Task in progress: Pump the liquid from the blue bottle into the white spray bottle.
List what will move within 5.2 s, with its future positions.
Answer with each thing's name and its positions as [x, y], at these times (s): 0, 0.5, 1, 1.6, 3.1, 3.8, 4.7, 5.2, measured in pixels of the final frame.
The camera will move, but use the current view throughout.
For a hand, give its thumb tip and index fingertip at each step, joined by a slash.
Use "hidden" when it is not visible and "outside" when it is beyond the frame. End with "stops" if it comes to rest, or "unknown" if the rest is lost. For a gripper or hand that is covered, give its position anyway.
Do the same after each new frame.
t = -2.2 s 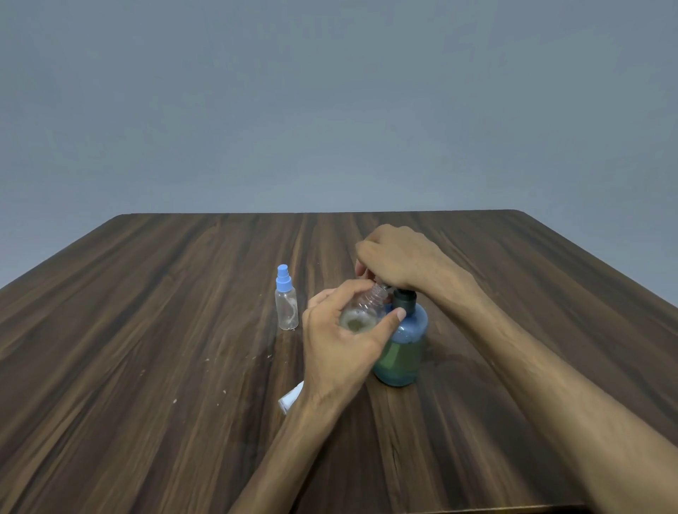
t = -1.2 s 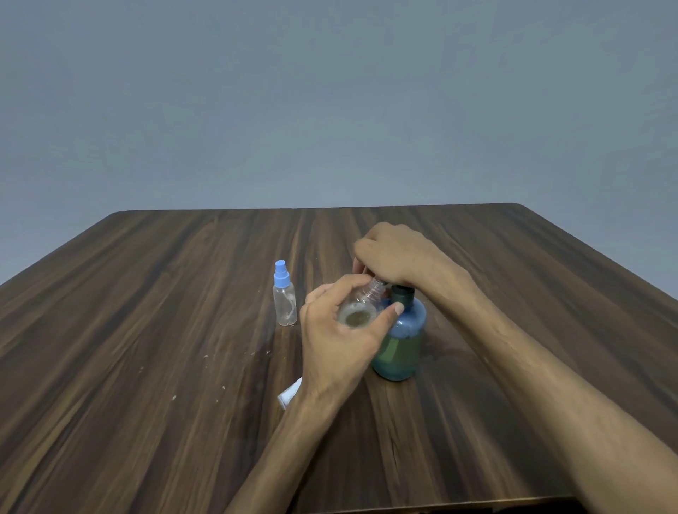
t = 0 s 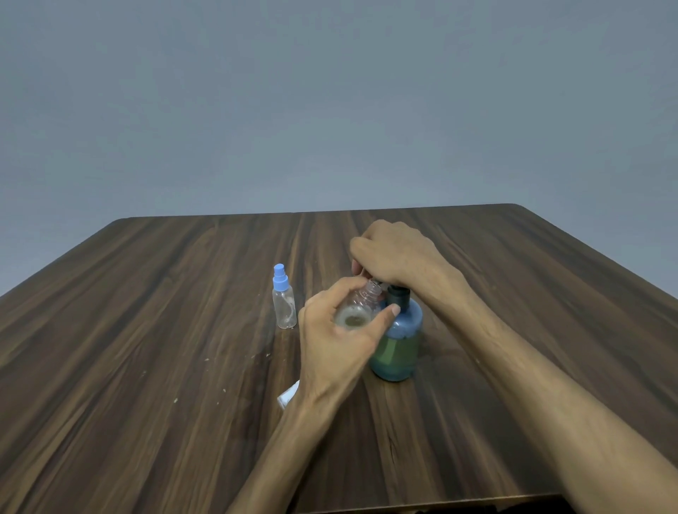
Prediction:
right hand: [359, 248]/[354, 270] [355, 237]/[351, 265] [354, 239]/[353, 266] [354, 240]/[355, 266] [351, 238]/[356, 263] [351, 234]/[355, 258] [349, 243]/[355, 268] [351, 240]/[355, 266]

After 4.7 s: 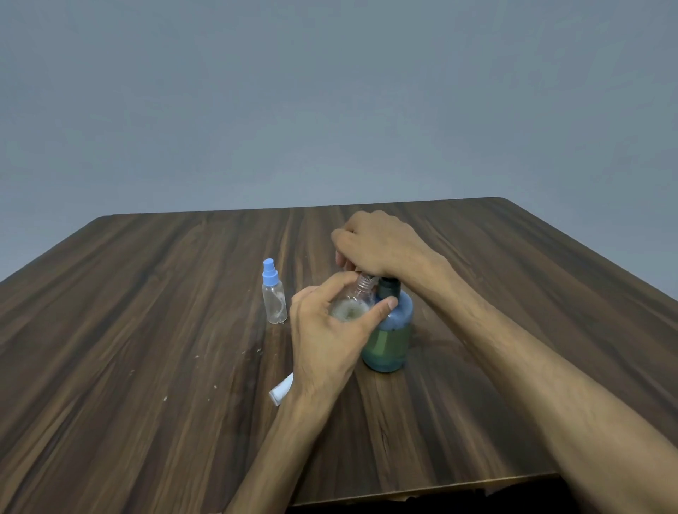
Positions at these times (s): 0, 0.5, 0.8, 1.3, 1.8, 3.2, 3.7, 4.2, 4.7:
right hand: [338, 236]/[344, 262] [341, 233]/[345, 259] [340, 237]/[344, 261] [341, 231]/[342, 257] [342, 224]/[345, 247] [341, 224]/[346, 246] [340, 229]/[346, 251] stops

